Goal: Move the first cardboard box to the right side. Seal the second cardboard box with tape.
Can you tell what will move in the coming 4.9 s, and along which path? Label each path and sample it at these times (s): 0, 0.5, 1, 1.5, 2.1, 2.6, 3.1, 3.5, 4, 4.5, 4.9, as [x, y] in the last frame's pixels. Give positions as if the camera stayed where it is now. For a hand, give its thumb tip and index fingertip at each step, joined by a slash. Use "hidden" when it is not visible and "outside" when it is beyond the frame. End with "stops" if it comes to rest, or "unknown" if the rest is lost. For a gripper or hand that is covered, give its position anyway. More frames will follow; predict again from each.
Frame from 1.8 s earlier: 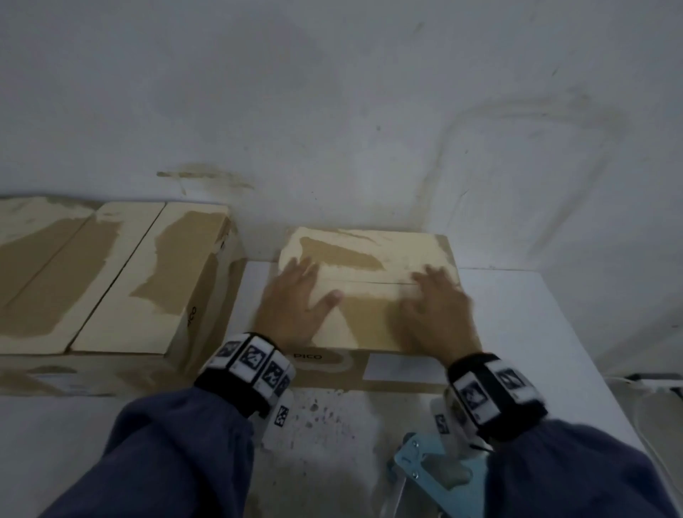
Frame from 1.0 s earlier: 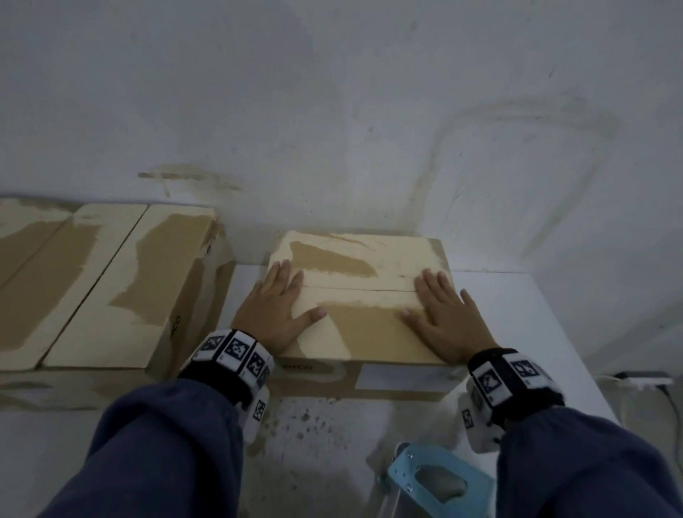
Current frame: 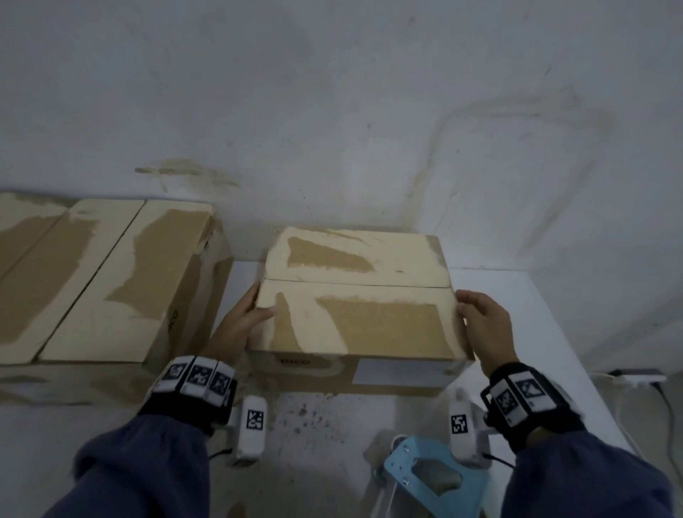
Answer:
cardboard box with torn patches: [360, 307] [358, 307] [355, 304] [422, 298] [447, 288] [473, 283] stops
cardboard box with torn patches: [102, 297] [102, 297] [102, 297] [102, 297] [102, 297] [102, 297] [152, 293] [183, 300] [197, 311] [218, 337] [221, 338]
blue tape dispenser with tape roll: [435, 478] [435, 478] [435, 478] [435, 478] [435, 478] [435, 478] [435, 478] [435, 478] [435, 478] [437, 496] [433, 395]
left hand: [284, 308]/[273, 278] [277, 315]/[251, 291] [316, 366]/[294, 302] [395, 347]/[390, 285] [445, 334]/[438, 275] [324, 332]/[309, 278] [121, 372]/[86, 301] [155, 390]/[153, 310] [266, 399]/[254, 338] [322, 446]/[307, 374] [322, 427]/[315, 365]
right hand: [467, 305]/[459, 294] [425, 336]/[455, 301] [408, 374]/[412, 324] [494, 379]/[488, 318] [534, 351]/[532, 300] [351, 348]/[339, 309] [130, 387]/[124, 330] [213, 372]/[205, 344] [445, 398]/[416, 382] [467, 453]/[436, 438] [447, 459]/[430, 423]

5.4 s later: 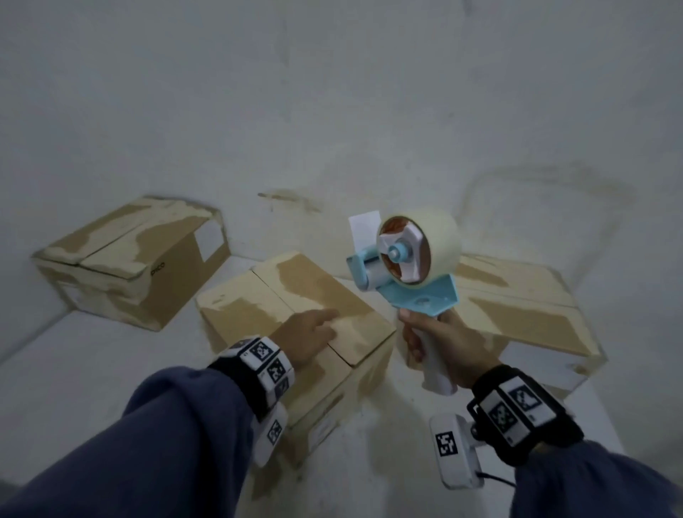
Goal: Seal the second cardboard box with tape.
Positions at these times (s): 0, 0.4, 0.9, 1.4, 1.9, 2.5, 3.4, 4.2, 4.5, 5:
cardboard box with torn patches: [299, 342] [318, 372] [318, 372] [318, 372] [318, 372] [314, 374] [309, 373] [260, 321] [247, 286] [256, 283]
blue tape dispenser with tape roll: [411, 272] [327, 248] [308, 245] [284, 239] [280, 256] [276, 258] [278, 268] [307, 299] [285, 273] [329, 318]
left hand: [338, 329]/[334, 310] [282, 229]/[307, 263] [272, 246]/[282, 260] [254, 248]/[258, 247] [245, 261]/[241, 256] [247, 275]/[248, 266] [247, 273]/[252, 277] [268, 298]/[255, 260] [292, 344]/[254, 293] [289, 337]/[275, 288]
right hand: [397, 319]/[402, 321] [314, 296]/[325, 292] [285, 288]/[300, 294] [270, 280]/[279, 283] [269, 290]/[281, 297] [265, 292]/[276, 301] [288, 310]/[290, 311] [294, 338]/[298, 341] [283, 313]/[285, 317] [331, 370]/[333, 365]

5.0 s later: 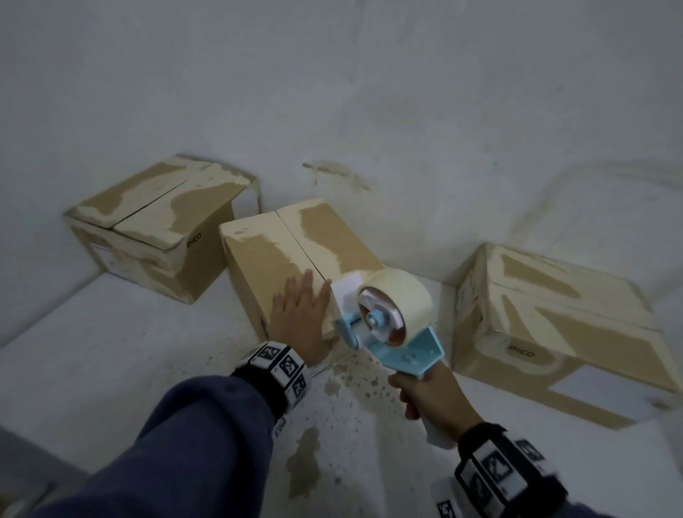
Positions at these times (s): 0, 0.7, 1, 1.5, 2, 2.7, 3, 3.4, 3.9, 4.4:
cardboard box with torn patches: [301, 267] [306, 275] [311, 272] [311, 268] [321, 276] [342, 316] stops
blue tape dispenser with tape roll: [391, 323] [407, 344] [406, 349] [396, 348] [444, 316] [402, 262] [368, 252] [364, 252] [365, 251] [360, 258]
left hand: [339, 334]/[326, 278] [337, 334]/[353, 297] [357, 320]/[349, 285] [347, 314]/[335, 275] [349, 343]/[348, 283] [314, 287]/[319, 259] [317, 230]/[335, 267] [323, 262]/[325, 271] [327, 272]/[329, 297] [313, 266]/[319, 267]
right hand: [392, 382]/[394, 377] [411, 399]/[415, 393] [396, 402]/[408, 404] [381, 402]/[395, 401] [421, 370]/[443, 373] [385, 323]/[395, 326] [359, 311]/[365, 309] [353, 311]/[361, 309] [352, 309]/[361, 308] [350, 316]/[359, 315]

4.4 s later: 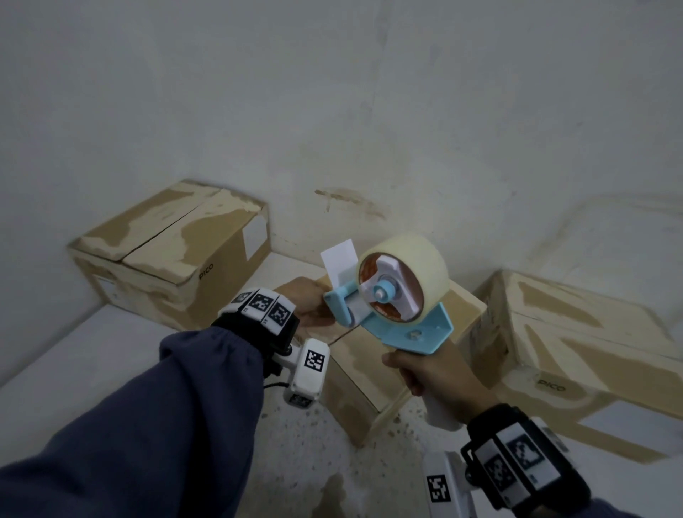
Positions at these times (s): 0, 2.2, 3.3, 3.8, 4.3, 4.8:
cardboard box with torn patches: [376, 355] [379, 317] [375, 325] [380, 320] [373, 310] [374, 315]
blue tape dispenser with tape roll: [395, 297] [356, 338] [406, 381] [403, 393] [399, 385] [414, 419]
left hand: [337, 301]/[343, 302] [280, 308]/[272, 312] [329, 330]/[300, 281] [345, 363]/[341, 321] [329, 347]/[328, 310] [353, 380]/[341, 337]
right hand: [386, 359]/[398, 359] [334, 393]/[350, 410] [406, 454]/[409, 442] [410, 465]/[410, 442] [404, 467]/[401, 443] [412, 494]/[415, 474]

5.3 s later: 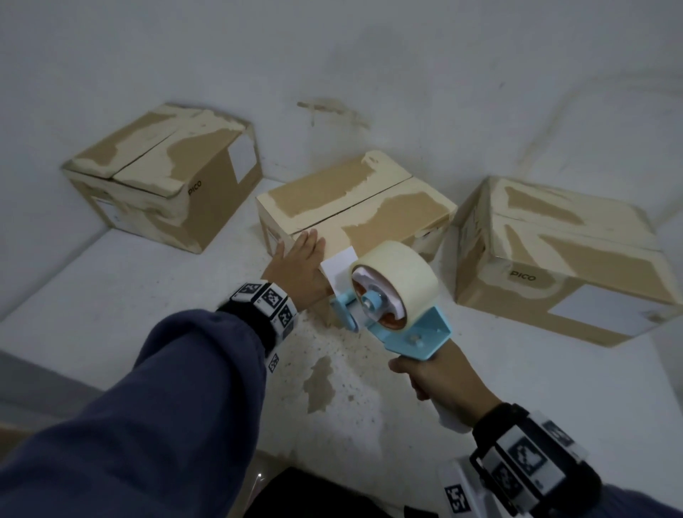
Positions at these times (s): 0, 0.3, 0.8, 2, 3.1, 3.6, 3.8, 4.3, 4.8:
cardboard box with torn patches: [354, 222] [355, 221] [354, 222] [361, 267] stops
blue tape dispenser with tape roll: [392, 303] [379, 303] [409, 294] [481, 170] hidden hidden [456, 267] [455, 194] [491, 266]
left hand: [335, 280]/[320, 238] [330, 281]/[318, 236] [352, 278]/[317, 237] [407, 192]/[413, 197] [409, 175]/[404, 176] unknown
right hand: [392, 364]/[395, 348] [384, 360]/[382, 343] [410, 349]/[420, 344] [446, 246]/[464, 249] unknown

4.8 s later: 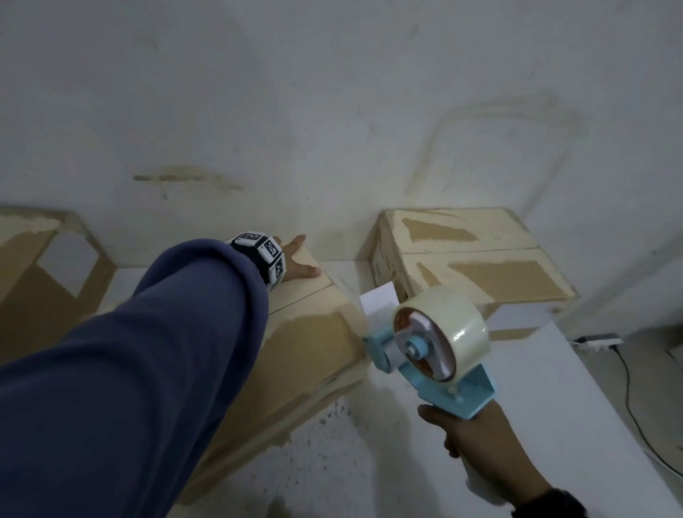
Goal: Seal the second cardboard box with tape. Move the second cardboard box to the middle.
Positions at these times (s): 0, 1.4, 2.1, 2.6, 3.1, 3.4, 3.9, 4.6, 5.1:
cardboard box with torn patches: [280, 358] [226, 338] [223, 340] [227, 343] [238, 338] [252, 325] [261, 337] [247, 324] [243, 313]
blue tape dispenser with tape roll: [435, 350] [460, 368] [422, 349] [426, 417] [391, 456] [391, 452] [385, 456] stops
left hand: [319, 275]/[301, 236] [365, 326]/[357, 290] [362, 325]/[354, 286] [366, 325]/[342, 278] [378, 330]/[355, 290] [380, 346]/[367, 298] [337, 348]/[295, 293] [173, 356]/[126, 326] [147, 326]/[122, 298]
right hand: [418, 413]/[427, 405] [455, 432]/[461, 423] [400, 415]/[418, 409] [440, 454]/[446, 442] [454, 493]/[429, 446] [448, 503]/[425, 444] [425, 394]/[402, 370] [332, 324]/[348, 291] [348, 301]/[346, 285]

